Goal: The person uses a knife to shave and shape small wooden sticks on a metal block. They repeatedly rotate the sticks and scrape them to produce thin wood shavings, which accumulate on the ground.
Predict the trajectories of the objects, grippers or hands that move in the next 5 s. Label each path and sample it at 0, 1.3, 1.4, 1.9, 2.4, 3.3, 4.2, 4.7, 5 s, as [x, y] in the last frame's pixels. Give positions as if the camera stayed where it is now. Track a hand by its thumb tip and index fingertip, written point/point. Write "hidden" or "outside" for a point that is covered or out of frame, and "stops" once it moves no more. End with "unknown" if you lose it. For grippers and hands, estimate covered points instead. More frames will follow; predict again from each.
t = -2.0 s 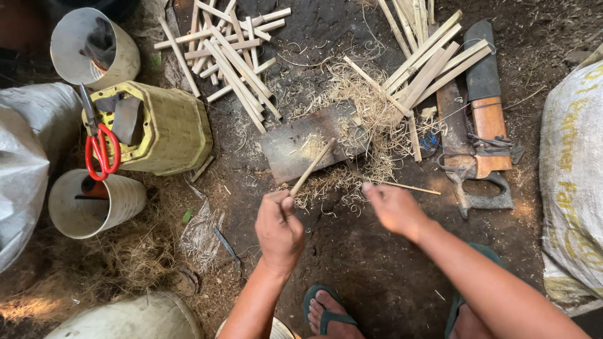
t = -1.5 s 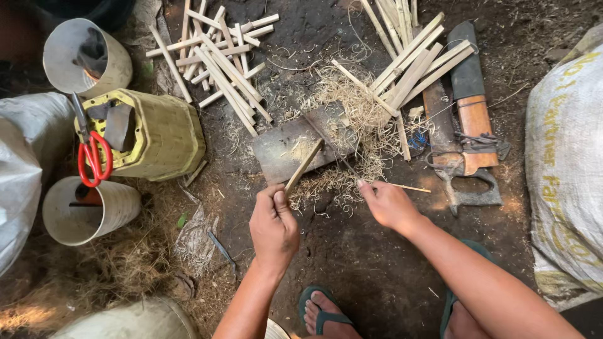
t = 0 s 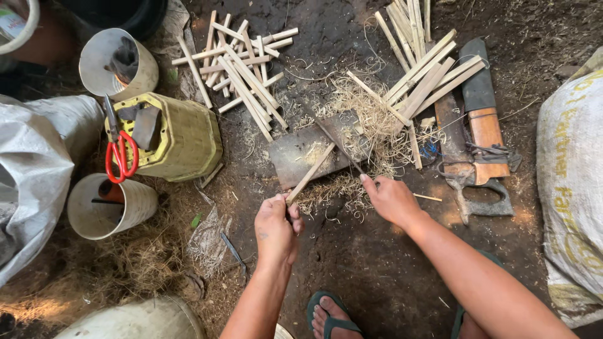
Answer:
long machete knife: [344, 153] [308, 179] [345, 161] [345, 143] [311, 180] [350, 146] [328, 154] [332, 164] [337, 160]
thin pale wooden stick: [308, 176] [321, 175] [323, 175] [322, 177] [327, 173] [327, 181] stops
left hand: [279, 195]/[289, 195] [297, 202]/[308, 199] [299, 203]/[311, 198] [307, 201]/[317, 195] [310, 202]/[322, 202] [311, 205]/[324, 197] [309, 209]/[321, 202] stops
right hand: [363, 178]/[378, 194] [353, 206]/[366, 209] [367, 179]/[379, 191] [372, 169]/[388, 181] [351, 205]/[366, 208] [375, 166]/[392, 179] [359, 179]/[377, 189] [364, 189]/[378, 196] [367, 185]/[383, 190]

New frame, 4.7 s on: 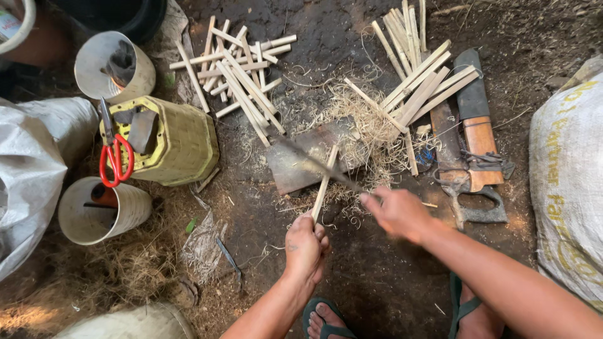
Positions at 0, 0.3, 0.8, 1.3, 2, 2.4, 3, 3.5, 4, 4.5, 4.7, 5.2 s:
long machete knife: [332, 172] [337, 168] [340, 165] [352, 160] [352, 162] [342, 164] [342, 164] [342, 164] [377, 152] [315, 203] [348, 165] [345, 191]
thin pale wooden stick: [323, 187] [325, 187] [319, 192] [323, 195] [302, 188] [349, 194] [352, 206] [336, 211] [320, 202] [330, 192] stops
left hand: [308, 216]/[320, 211] [309, 218]/[320, 214] [303, 219]/[315, 213] [306, 221]/[320, 215] [275, 225]/[281, 210] [304, 235]/[317, 224] [327, 245]/[339, 255] [312, 235]/[330, 253] [310, 222]/[329, 228] [322, 213]/[335, 215] stops
right hand: [364, 197]/[377, 205] [366, 193]/[382, 199] [369, 189]/[385, 201] [373, 186]/[387, 195] [373, 184]/[396, 183] [367, 177]/[354, 177] [378, 167]/[368, 172] [380, 152]/[363, 166] [393, 183]/[400, 177] [361, 229]/[372, 231] [368, 188]/[379, 192] [381, 210]/[391, 217]

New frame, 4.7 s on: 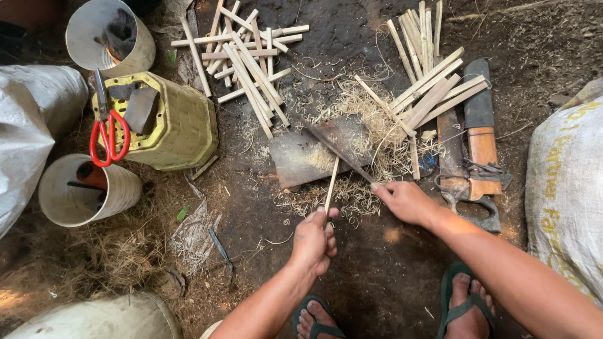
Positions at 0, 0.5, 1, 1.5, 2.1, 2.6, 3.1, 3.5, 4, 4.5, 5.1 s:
long machete knife: [349, 162] [343, 188] [357, 160] [342, 178] [346, 178] [354, 164] [356, 165] [342, 181] stops
thin pale wooden stick: [331, 190] [331, 189] [331, 190] [331, 189] [257, 165] [254, 77] [265, 48] stops
wide flat wooden stick: [434, 101] [434, 101] [434, 101] [434, 101] [434, 101] [434, 101] [434, 101] [434, 101] [434, 101] [434, 101] [418, 106]
left hand: [319, 209]/[334, 213] [319, 208]/[334, 213] [320, 211]/[334, 216] [321, 210]/[334, 216] [265, 197]/[279, 194] [237, 122]/[253, 128] [303, 203]/[293, 138] [300, 202]/[297, 142] [309, 216]/[290, 162] [317, 211]/[296, 178] [303, 219]/[291, 194]
right hand: [366, 186]/[374, 191] [375, 208]/[384, 216] [377, 195]/[384, 204] [379, 205]/[389, 214] [365, 208]/[365, 223] [368, 201]/[380, 208] [364, 199]/[392, 181] [459, 271]/[473, 268] [452, 276]/[464, 269] [469, 130]/[478, 120] [415, 99]/[421, 106]

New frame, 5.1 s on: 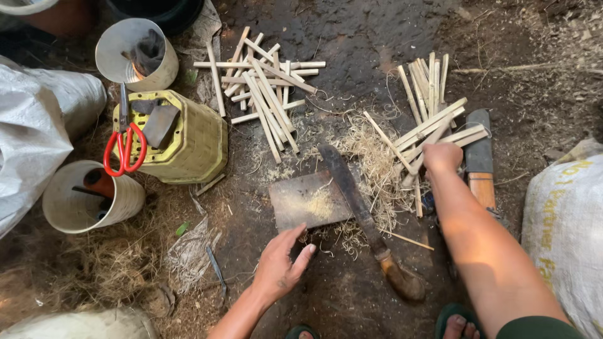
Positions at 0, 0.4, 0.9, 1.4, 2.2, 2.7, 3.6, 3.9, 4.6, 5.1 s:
long machete knife: [359, 209] [359, 209] [359, 209] [360, 207] [365, 231] [365, 220] [315, 215] [346, 218] [359, 215] [358, 218]
wide flat wooden stick: [429, 149] [445, 142] [328, 244] [300, 208] [285, 201] [323, 211] [328, 212] [330, 214] [335, 217] [335, 220]
left hand: [312, 248]/[302, 222] [315, 233]/[309, 214] [317, 225]/[318, 204] [285, 199]/[275, 184] [257, 194]/[255, 184] [309, 212]/[300, 194] [294, 240]/[300, 235] [299, 242]/[308, 233] [306, 244]/[314, 236] [307, 242]/[312, 238]
right hand: [426, 142]/[431, 148] [442, 146]/[437, 141] [341, 243]/[333, 238] [377, 248]/[386, 232] [366, 267]/[362, 254] [369, 257]/[373, 275] [347, 260]/[353, 271] [355, 250]/[360, 264] [368, 253]/[369, 267] [371, 252]/[371, 266]

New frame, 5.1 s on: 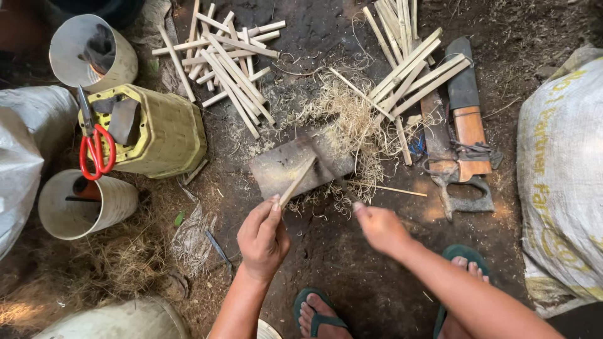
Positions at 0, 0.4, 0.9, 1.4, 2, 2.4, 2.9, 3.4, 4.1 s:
long machete knife: [330, 174] [332, 172] [300, 179] [328, 163] [313, 157] [313, 155] [318, 154] [315, 107] [311, 154]
wide flat wooden stick: [298, 181] [294, 176] [294, 170] [288, 158] [287, 160] [287, 157] [288, 156] [290, 157] [284, 161]
left hand: [277, 208]/[278, 203] [284, 202]/[276, 191] [284, 202]/[277, 195] [276, 165]/[270, 157] [291, 164]/[281, 154] [288, 163]/[276, 153] [294, 162]/[285, 153] [297, 160]/[285, 150] [292, 165]/[280, 156]
right hand: [356, 206]/[362, 219] [352, 203]/[359, 226] [333, 211]/[341, 221] [350, 197]/[356, 213] [334, 188]/[339, 208] [332, 181]/[331, 198] [331, 175]/[330, 190] [336, 180]/[331, 192] [331, 188]/[336, 208]

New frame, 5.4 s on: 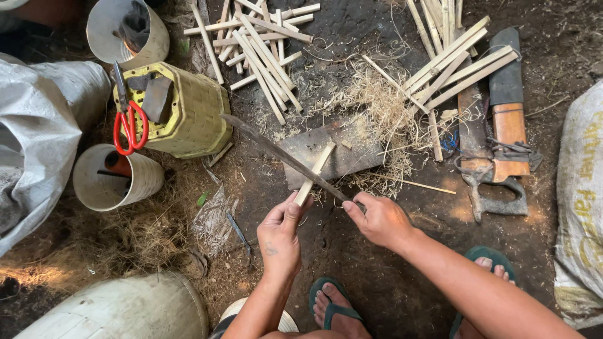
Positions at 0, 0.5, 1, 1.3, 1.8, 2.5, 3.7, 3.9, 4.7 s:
long machete knife: [300, 168] [317, 170] [353, 168] [335, 177] [359, 165] [297, 178] [328, 175] [356, 167] [361, 166]
wide flat wooden stick: [315, 173] [328, 177] [328, 175] [327, 171] [330, 173] [332, 171] [332, 168] [331, 168] [336, 173]
left hand: [294, 203]/[299, 194] [307, 195]/[313, 189] [310, 191]/[312, 184] [304, 188]/[307, 181] [308, 191]/[307, 184] [311, 196]/[313, 191] [311, 198]/[309, 189] [312, 196]/[310, 187] [314, 201]/[312, 191]
right hand: [346, 205]/[357, 208] [357, 210]/[367, 215] [372, 191]/[377, 202] [362, 211]/[365, 219] [373, 197]/[377, 212] [361, 219]/[366, 228] [370, 209]/[379, 211] [379, 199]/[386, 206] [382, 201]/[390, 214]

